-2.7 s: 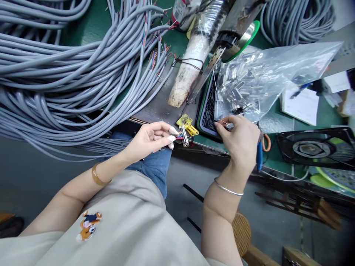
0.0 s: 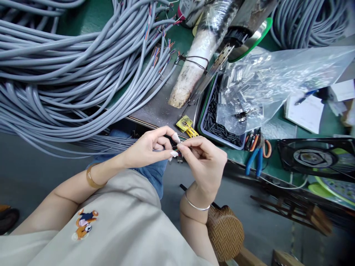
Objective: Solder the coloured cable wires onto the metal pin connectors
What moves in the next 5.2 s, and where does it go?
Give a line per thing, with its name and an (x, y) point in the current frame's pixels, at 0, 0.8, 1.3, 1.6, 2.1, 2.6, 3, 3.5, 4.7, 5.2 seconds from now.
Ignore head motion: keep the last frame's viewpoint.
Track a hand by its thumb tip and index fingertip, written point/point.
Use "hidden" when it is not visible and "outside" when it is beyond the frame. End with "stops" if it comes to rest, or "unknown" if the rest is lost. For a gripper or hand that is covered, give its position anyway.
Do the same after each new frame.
grey cable with metal pin connector: (174, 149) (172, 160) (173, 160) (173, 161) (172, 162) (173, 162) (174, 165) (174, 152) (170, 144) (173, 143)
thin silver solder wire: hidden hidden (195, 117) (194, 114) (197, 112) (197, 110) (195, 110) (208, 127) (202, 129) (200, 130)
small black sleeve: (176, 146) (171, 151) (173, 148) (173, 149) (172, 150) (171, 152) (171, 145) hidden hidden hidden
left hand: (178, 154)/(175, 142) (179, 167)/(171, 150) (177, 168)/(166, 148) (177, 170)/(168, 151) (174, 173)/(164, 151) (174, 174)/(161, 150) (174, 173)/(163, 149) (173, 157)/(167, 151) (173, 148)/(169, 150) (174, 149)/(171, 150)
right hand: (179, 143)/(180, 150) (172, 152)/(182, 165) (176, 149)/(176, 153) (170, 147)/(176, 155) (171, 154)/(170, 152) (172, 151)/(173, 155) (167, 152)/(178, 161) (186, 145)/(184, 136) (188, 148)/(187, 146) (178, 148)/(178, 152)

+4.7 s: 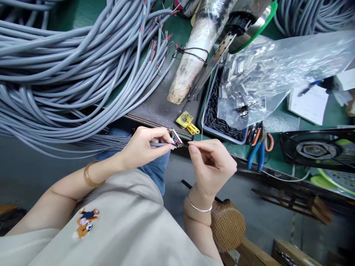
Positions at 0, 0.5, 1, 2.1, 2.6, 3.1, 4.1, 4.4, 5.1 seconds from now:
grey cable with metal pin connector: (170, 141) (173, 140) (171, 133) (176, 114) stops
thin silver solder wire: (202, 126) (200, 127) (208, 130) hidden hidden hidden (203, 94) (206, 92) (207, 89)
left hand: (173, 146)/(169, 148) (174, 146)/(172, 147) (171, 139)/(164, 137) (178, 117)/(169, 118) (182, 114)/(169, 114) (180, 114)/(170, 115) (180, 119)/(168, 118) (180, 116)/(168, 114) (180, 117)/(169, 115)
right hand: (189, 145)/(187, 143) (179, 146)/(178, 150) (223, 155)/(232, 149) (183, 124)/(186, 127) (184, 120)/(184, 121) (182, 117)/(183, 120) (189, 127)/(192, 124) (183, 122)/(184, 124) (181, 121)/(183, 124)

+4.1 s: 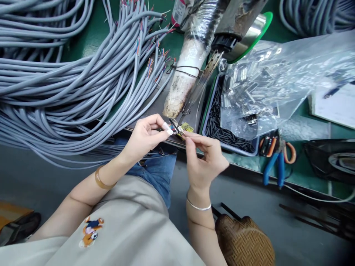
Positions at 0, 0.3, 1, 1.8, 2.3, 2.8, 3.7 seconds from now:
grey cable with metal pin connector: (172, 128) (173, 125) (172, 126) (170, 136) (171, 146) (151, 159) hidden
thin silver solder wire: (199, 107) (202, 106) (202, 103) (197, 111) (198, 118) (217, 145) (221, 154)
left hand: (176, 133)/(164, 132) (176, 130)/(164, 128) (175, 131)/(165, 129) (175, 142)/(164, 139) (173, 150)/(165, 149) (151, 118)/(154, 115) (139, 175)/(146, 169)
right hand: (186, 140)/(189, 137) (181, 135)/(181, 137) (178, 135)/(179, 138) (178, 146)/(177, 148) (194, 146)/(199, 144) (229, 178)/(250, 178) (241, 158)/(227, 145)

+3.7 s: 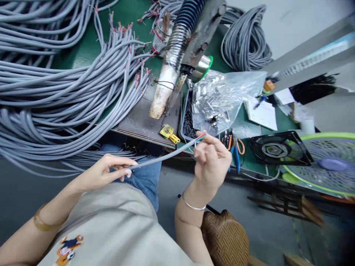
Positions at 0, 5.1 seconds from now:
grey cable with loose coloured wires: (158, 160) (148, 142)
left hand: (131, 171)/(137, 166) (154, 144)/(151, 143)
right hand: (205, 141)/(197, 136) (175, 153)/(184, 139)

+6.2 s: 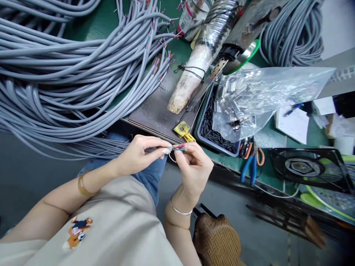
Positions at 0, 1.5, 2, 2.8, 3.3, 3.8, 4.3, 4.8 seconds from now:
grey cable with loose coloured wires: (169, 149) (167, 149) (165, 146) (157, 149) (160, 151) (160, 150) (159, 151) (162, 148)
thin silver solder wire: hidden (195, 121) (194, 133) hidden hidden hidden hidden hidden
left hand: (169, 149)/(173, 151) (176, 152)/(168, 155) (172, 145)/(165, 151) (166, 143)/(163, 153) (168, 147)/(165, 159) (170, 147)/(165, 159) (170, 147)/(165, 160) (170, 150)/(166, 158)
right hand: (175, 148)/(172, 149) (170, 149)/(172, 153) (189, 151)/(187, 153) (183, 140)/(183, 138) (182, 148)/(182, 144) (181, 146)/(180, 145) (176, 146)/(177, 149) (174, 149)/(172, 154)

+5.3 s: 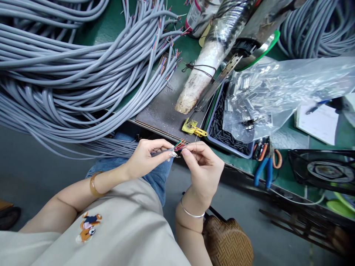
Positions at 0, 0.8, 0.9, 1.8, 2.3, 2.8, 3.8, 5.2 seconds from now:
grey cable with loose coloured wires: (171, 150) (167, 151) (166, 151) (166, 151) (164, 149) (168, 155) (181, 152) (171, 137)
thin silver solder wire: (198, 131) hidden hidden (202, 128) (238, 138) hidden hidden (216, 120)
metal pin connector: hidden hidden hidden hidden hidden hidden (265, 136) (192, 139)
left hand: (176, 154)/(176, 155) (178, 154)/(177, 153) (178, 155)/(176, 152) (178, 157)/(171, 154) (173, 155)/(164, 153) (179, 164)/(167, 161) (193, 158)/(183, 158) (184, 143)/(174, 141)
right hand: (182, 148)/(180, 151) (182, 150)/(181, 155) (181, 150)/(180, 155) (198, 153)/(190, 150) (225, 169)/(217, 170) (256, 94)/(250, 96) (256, 132)/(256, 139) (195, 149)/(198, 149)

